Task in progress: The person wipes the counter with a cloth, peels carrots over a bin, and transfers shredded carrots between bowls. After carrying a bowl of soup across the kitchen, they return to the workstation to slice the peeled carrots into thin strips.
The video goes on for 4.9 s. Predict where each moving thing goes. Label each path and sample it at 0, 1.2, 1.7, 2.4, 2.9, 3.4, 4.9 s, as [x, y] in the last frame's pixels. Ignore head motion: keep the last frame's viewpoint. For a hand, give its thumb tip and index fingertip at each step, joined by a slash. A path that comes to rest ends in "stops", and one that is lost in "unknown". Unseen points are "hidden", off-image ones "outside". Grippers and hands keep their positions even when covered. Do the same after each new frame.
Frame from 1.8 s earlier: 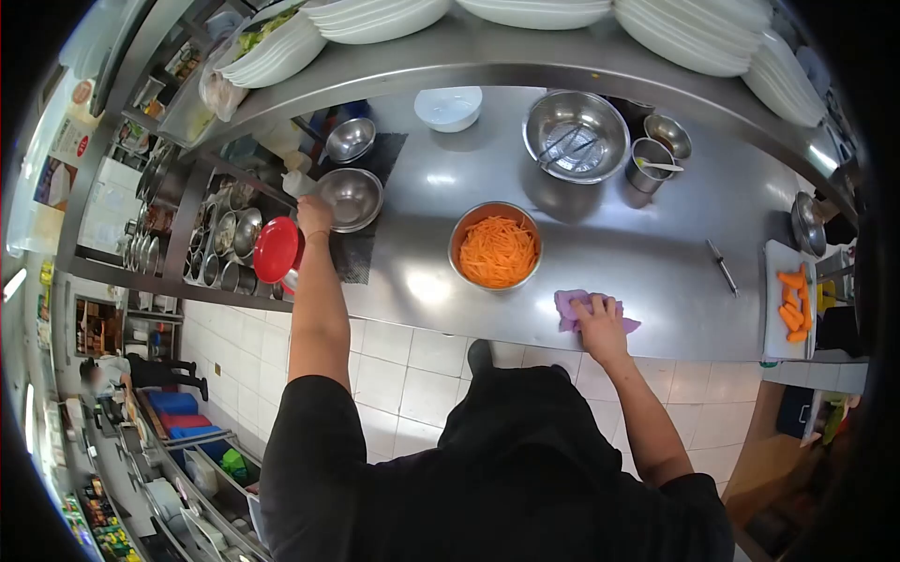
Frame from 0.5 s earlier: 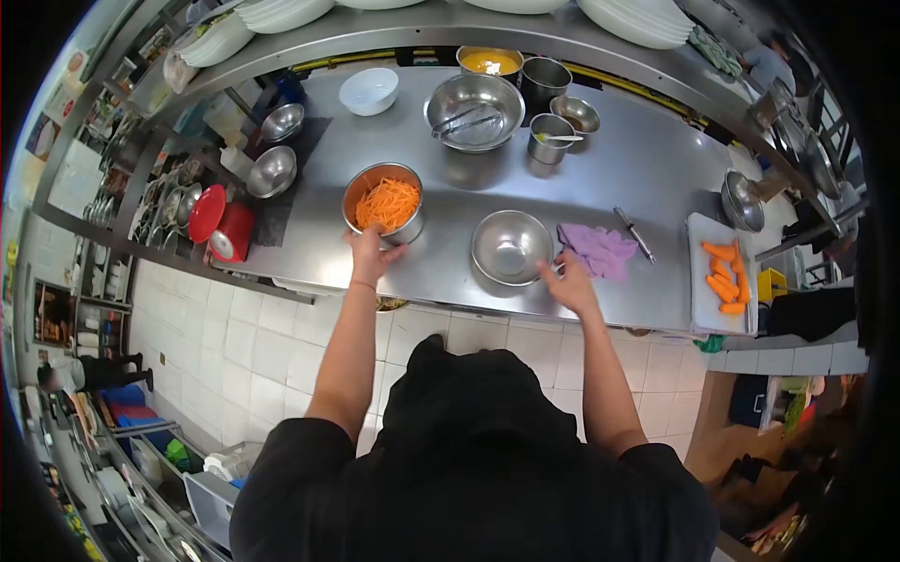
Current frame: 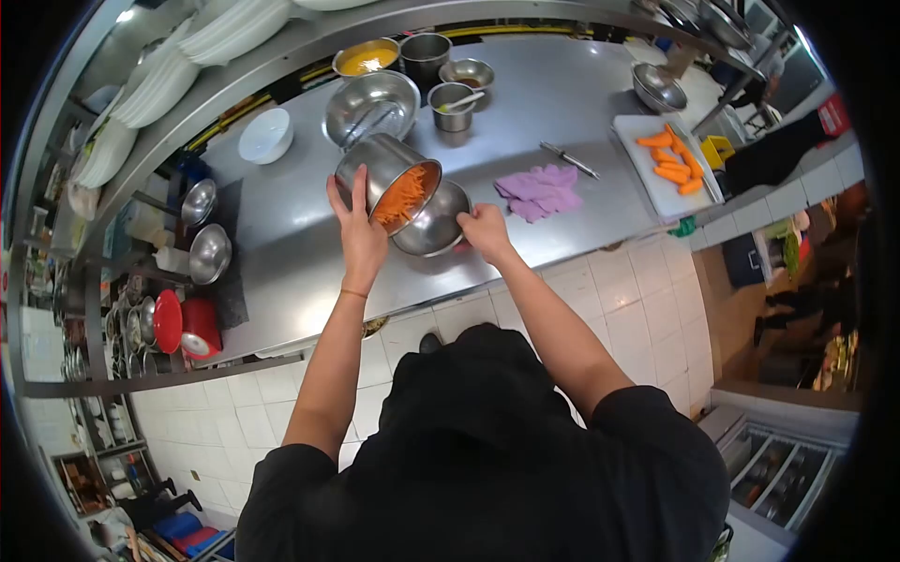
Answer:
small steel mixing bowl: [436, 225] [554, 189] stops
straight-sided steel pot: [387, 180] [434, 165] [427, 160] [418, 161] [423, 156] [415, 151] [425, 152]
shredded carrots: [402, 197] [464, 187] [458, 194] [456, 194] [459, 193] [481, 215] [487, 206]
left hand: [369, 213]/[362, 161] [418, 203]/[417, 149] [413, 198]/[412, 145] [404, 193]/[395, 145] [406, 192]/[404, 138] [395, 186]/[386, 137] [407, 186]/[402, 138]
right hand: [458, 212]/[465, 223] [448, 216]/[432, 200] [469, 226]/[456, 218] [474, 216]/[463, 217] [461, 207]/[450, 203] [426, 175]/[420, 167] [442, 215]/[441, 198]

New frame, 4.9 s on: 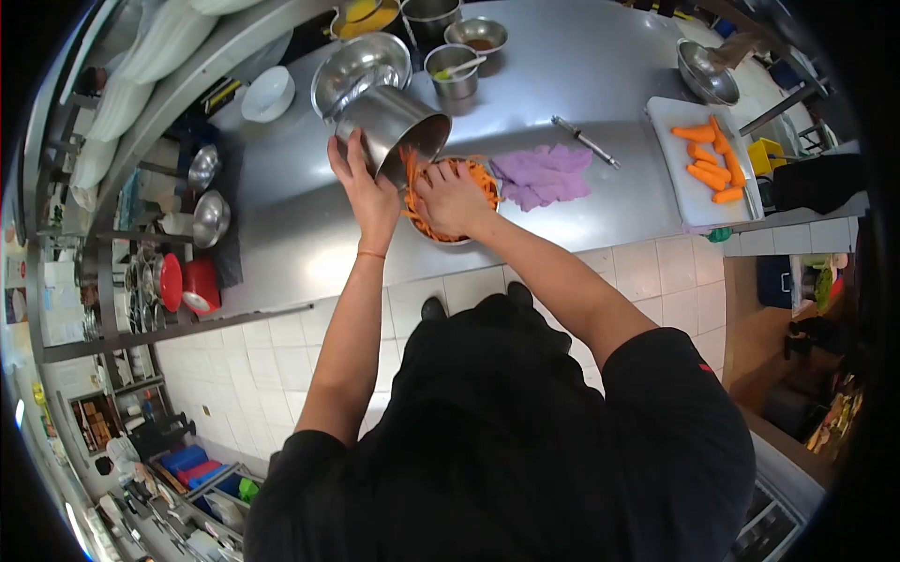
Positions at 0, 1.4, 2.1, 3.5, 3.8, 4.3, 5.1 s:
straight-sided steel pot: [392, 132] [392, 136] [394, 120] [439, 147] [440, 156] [422, 146] [320, 206]
left hand: [373, 169]/[360, 121] [358, 159]/[333, 115] [364, 166]/[344, 113] [413, 188]/[421, 145] [415, 199]/[419, 154] [395, 193]/[392, 146] [311, 236]/[339, 246]
right hand: [418, 197]/[420, 177] [395, 124]/[389, 111] [380, 153]/[366, 132] [429, 175]/[418, 153] [459, 203]/[438, 186] [464, 201]/[449, 190] [485, 208]/[482, 203]

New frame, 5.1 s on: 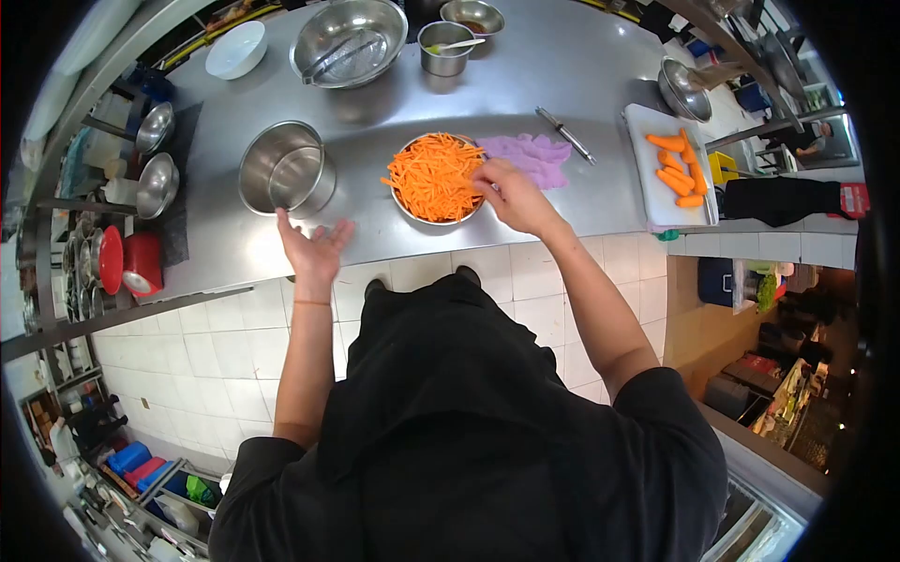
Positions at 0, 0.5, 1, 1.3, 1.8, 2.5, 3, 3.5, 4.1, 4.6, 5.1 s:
small steel mixing bowl: [437, 183] [443, 181] [450, 179] [466, 180] [507, 178] [522, 182] [522, 182] [522, 182] [522, 182] [510, 182] [497, 194]
shredded carrots: [436, 177] [449, 176] [456, 175] [467, 172] [483, 168] [490, 164] [498, 175] [495, 184] [507, 182] [502, 179] [494, 196]
left hand: [278, 205]/[302, 219] [452, 207]/[447, 148] [453, 199]/[447, 142] [481, 193]/[465, 139] [502, 189]/[493, 146] [498, 160]/[476, 140] [507, 164]/[493, 144] [487, 175]/[486, 160] [513, 167]/[501, 147] [523, 214]/[496, 161] [385, 162]/[381, 158]
right hand: [477, 188]/[474, 182] [479, 194]/[477, 186] [494, 180]/[485, 174] [606, 171]/[595, 166] [751, 231]/[750, 234] [514, 166]/[508, 135] [524, 171]/[512, 152] [528, 190]/[511, 184] [547, 186]/[534, 180] [505, 122]/[494, 120] [445, 149]/[438, 140]

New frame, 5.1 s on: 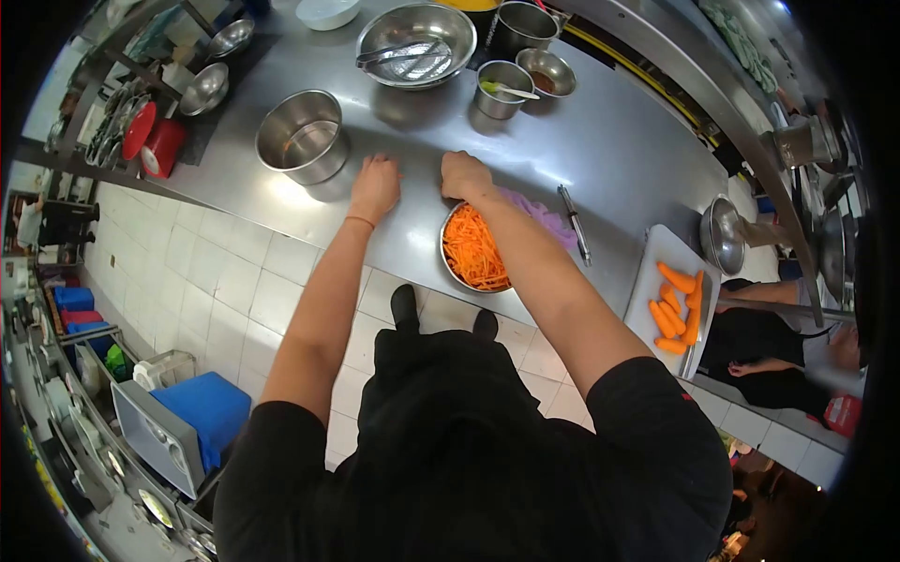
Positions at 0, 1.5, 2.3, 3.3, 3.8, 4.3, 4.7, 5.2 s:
small steel mixing bowl: [478, 249] [511, 187] [566, 169] stops
straight-sided steel pot: [302, 136] [302, 136] [302, 136] [507, 243] [755, 359] [725, 348] [682, 335] [593, 263]
purple cloth: [546, 222] [527, 299] [480, 183] [544, 276] [544, 276] [544, 276] [512, 247] [497, 230]
shredded carrots: [475, 249] [514, 182] [567, 165] stops
left hand: [391, 170]/[391, 165] [469, 185]/[471, 177] [310, 189]/[299, 183] [472, 269]/[478, 211] [681, 389]/[691, 363] [637, 340]/[637, 329] [515, 259]/[512, 236] [588, 256]/[571, 249]
right hand: [451, 184]/[451, 173] [519, 310]/[528, 293] [469, 185]/[472, 161] [559, 299]/[565, 269] [747, 383]/[769, 394] [733, 375]/[738, 365] [703, 361]/[699, 345] [685, 324]/[683, 323]

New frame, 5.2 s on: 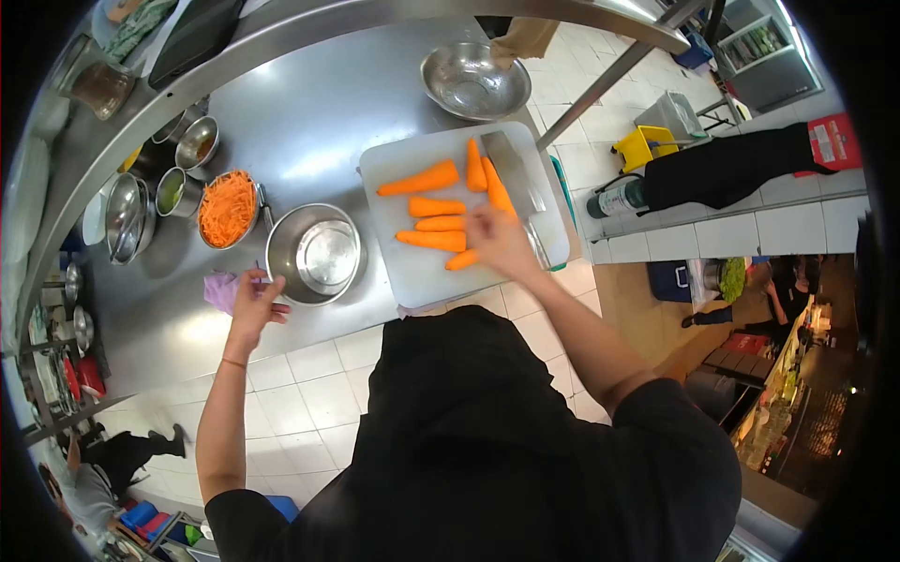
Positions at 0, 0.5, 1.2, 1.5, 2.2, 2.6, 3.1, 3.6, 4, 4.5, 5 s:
straight-sided steel pot: [314, 253] [309, 229] stops
purple cloth: [225, 291] [225, 291] [225, 291] [225, 291] [225, 291] [225, 291] [225, 291] [225, 291] [233, 288] [281, 344] [254, 328]
steel cleaver: [516, 183] [516, 183] [516, 183] [525, 177] [550, 225] [543, 229] [617, 229] [603, 215] [529, 227] [242, 326] [313, 361]
single peeled carrot: [463, 260] [472, 249] [462, 198] [469, 193] [494, 237] [497, 235] [487, 240] stops
bunch of peeled carrots: [444, 201] [460, 195] [441, 160] [429, 164] stops
left hand: [272, 267]/[269, 269] [448, 269]/[443, 198] [439, 198]/[435, 146] [462, 202]/[466, 179] [485, 247]/[487, 232] [491, 249]/[494, 233] [619, 258]/[631, 220] [490, 226]/[484, 229] [234, 290]/[211, 290] [252, 345]/[256, 317] [217, 346]/[226, 313]
right hand: [465, 220]/[470, 219] [475, 253]/[457, 205] [499, 192]/[512, 152] [535, 231]/[548, 211] [572, 272]/[577, 264] [566, 276]/[568, 266] [626, 266]/[639, 253] [624, 251]/[615, 236] [579, 261]/[552, 237] [318, 351]/[282, 325] [408, 382]/[363, 357]

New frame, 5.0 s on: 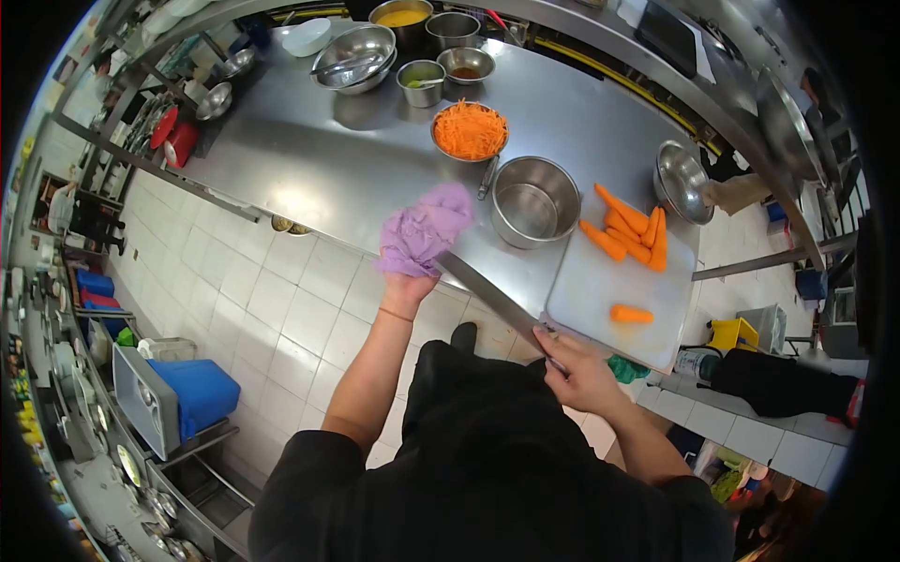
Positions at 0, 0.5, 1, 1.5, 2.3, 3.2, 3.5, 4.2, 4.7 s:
purple cloth: [425, 232] [434, 256] [452, 224] stops
steel cleaver: [491, 295] [506, 301] [676, 332] [653, 336] [641, 324] [637, 310] [630, 305] [639, 315] [639, 329]
left hand: [393, 215]/[426, 199] [433, 242]/[452, 231] [615, 293]/[625, 278] [612, 304]/[611, 293] [615, 322]/[625, 316] stops
right hand: [551, 366]/[539, 322] [545, 343]/[540, 340] [670, 370]/[672, 371] [653, 373]/[656, 369] [649, 369]/[654, 365] [646, 357]/[650, 351] [638, 351]/[643, 345] [644, 358]/[650, 355] [643, 368]/[648, 367]

